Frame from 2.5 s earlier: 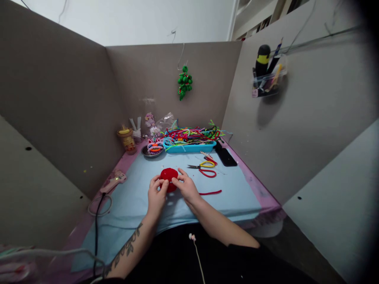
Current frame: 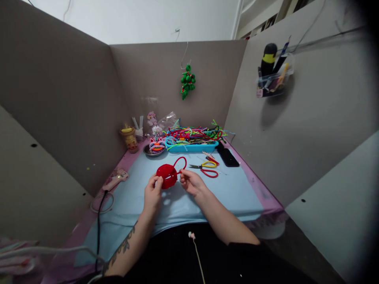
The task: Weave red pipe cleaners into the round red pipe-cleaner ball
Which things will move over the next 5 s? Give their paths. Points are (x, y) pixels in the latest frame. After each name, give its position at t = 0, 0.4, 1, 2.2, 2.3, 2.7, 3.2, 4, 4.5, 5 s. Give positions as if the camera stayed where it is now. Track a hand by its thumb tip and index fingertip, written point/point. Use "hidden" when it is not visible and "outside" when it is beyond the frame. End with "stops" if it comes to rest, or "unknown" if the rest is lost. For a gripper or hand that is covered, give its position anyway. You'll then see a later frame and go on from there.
red pipe cleaner: (183, 159) (184, 159) (186, 159) (181, 169) (181, 169) (179, 170) (176, 173) (187, 170) (188, 177) (188, 170)
right hand: (178, 170)/(182, 172) (180, 170)/(187, 173) (179, 169)/(185, 174) (166, 183)/(163, 181) (166, 185)/(162, 183) (167, 186)/(161, 187) (163, 199)/(158, 198) (177, 173)/(173, 175) (174, 175)/(174, 174) (175, 176)/(176, 173)

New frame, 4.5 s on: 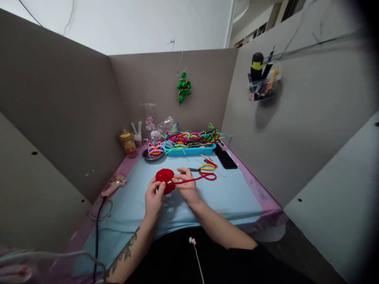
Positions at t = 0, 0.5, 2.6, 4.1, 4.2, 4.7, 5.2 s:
round red pipe-cleaner ball: (165, 180) (164, 178) (170, 179) (174, 183) (175, 183) (178, 194) (170, 186)
red pipe cleaner: (187, 181) (187, 173) (176, 162) (177, 170) (177, 169) (163, 177) (157, 179)
left hand: (164, 183)/(166, 186) (162, 182)/(163, 184) (159, 181)/(158, 182) (168, 183)/(164, 174) (167, 182)/(164, 175) (173, 193)/(173, 176) (165, 183)/(165, 178)
right hand: (173, 178)/(173, 178) (174, 180)/(174, 176) (176, 173)/(175, 176) (178, 174)/(179, 180) (179, 173)/(178, 178) (170, 184)/(172, 189) (176, 170)/(173, 170)

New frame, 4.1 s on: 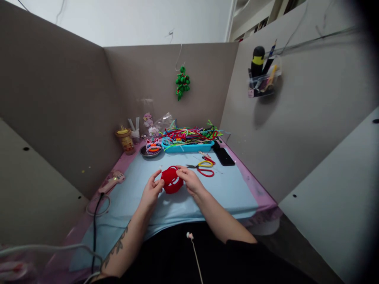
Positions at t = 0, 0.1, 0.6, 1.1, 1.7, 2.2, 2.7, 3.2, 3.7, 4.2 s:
round red pipe-cleaner ball: (172, 180) (173, 180) (176, 190) (168, 183) (165, 173) (172, 177) (177, 174) (172, 172) stops
red pipe cleaner: (175, 166) (175, 166) (160, 174) (154, 175) (146, 179) (145, 180) (160, 175) (158, 171) (158, 176) (156, 170)
left hand: (165, 179)/(162, 171) (164, 178)/(162, 171) (171, 190)/(171, 172) (163, 180)/(163, 175) (158, 180)/(153, 175) (160, 179)/(159, 177) (172, 183)/(170, 180) (174, 180)/(170, 178) (172, 178)/(170, 175) (172, 177)/(169, 179)
right hand: (175, 171)/(177, 176) (176, 170)/(176, 175) (168, 180)/(169, 186) (174, 167)/(171, 166) (171, 180)/(169, 177) (174, 180)/(170, 181) (192, 175)/(190, 172) (179, 180)/(176, 178) stops

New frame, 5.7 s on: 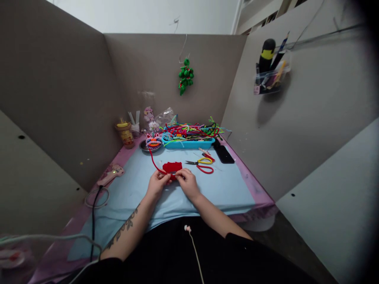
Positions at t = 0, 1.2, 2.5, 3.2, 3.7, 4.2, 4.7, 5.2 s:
round red pipe-cleaner ball: (172, 169) (171, 171) (169, 168) (168, 173) (167, 169) (166, 163) (162, 169) (162, 171)
red pipe cleaner: (155, 165) (156, 167) (157, 150) (176, 163) (179, 167) (178, 163) (175, 171) (175, 173)
left hand: (172, 175)/(167, 174) (170, 174)/(165, 173) (166, 169)/(162, 162) (167, 168)/(164, 160) (169, 181)/(159, 161) (163, 170)/(153, 166) (159, 167)/(152, 160) (163, 170)/(155, 164)
right hand: (178, 175)/(175, 177) (178, 176)/(177, 177) (177, 177)/(175, 176) (178, 172)/(173, 170) (179, 171)/(175, 169) (174, 164)/(173, 166) (172, 169)/(173, 172) (172, 170)/(171, 172)

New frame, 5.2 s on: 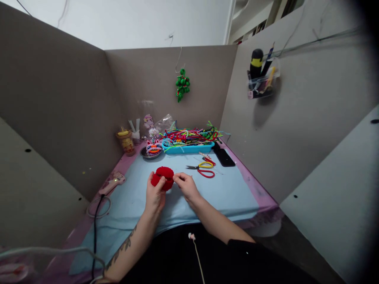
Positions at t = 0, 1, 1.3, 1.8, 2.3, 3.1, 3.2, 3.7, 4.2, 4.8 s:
round red pipe-cleaner ball: (163, 177) (153, 177) (161, 179) (164, 180) (161, 179) (153, 178) (154, 177) (156, 179) (161, 179) (163, 178)
red pipe cleaner: (176, 178) (181, 169) (180, 170) (179, 174) (176, 174) (170, 177) (165, 183) (174, 181) (183, 179) (178, 165)
left hand: (164, 176)/(156, 170) (149, 174)/(149, 170) (154, 175)/(155, 171) (158, 177)/(158, 173) (154, 176)/(153, 172) (154, 175)/(142, 172) (159, 177)/(145, 171) (155, 175)/(146, 173) (161, 177)/(152, 172) (163, 177)/(155, 172)
right hand: (173, 176)/(172, 178) (182, 171)/(182, 172) (178, 173)/(181, 172) (172, 178)/(177, 178) (174, 179)/(176, 177) (168, 186)/(168, 178) (164, 186)/(160, 182) (184, 174)/(174, 175) (173, 180)/(170, 181) (173, 179)/(173, 180)

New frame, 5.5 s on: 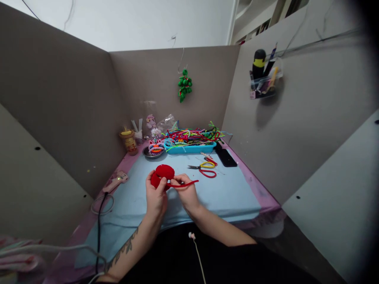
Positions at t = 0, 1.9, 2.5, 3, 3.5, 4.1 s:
red pipe cleaner: (183, 185) (180, 172) (181, 170) (173, 178) (177, 181) (178, 181)
left hand: (164, 177)/(154, 171) (164, 178)/(160, 171) (169, 180)/(167, 174) (158, 175)/(158, 172) stops
right hand: (172, 180)/(172, 179) (175, 175)/(173, 174) (175, 173)/(174, 176) (175, 178)/(174, 177) (174, 183)/(172, 183) (181, 182)/(177, 184)

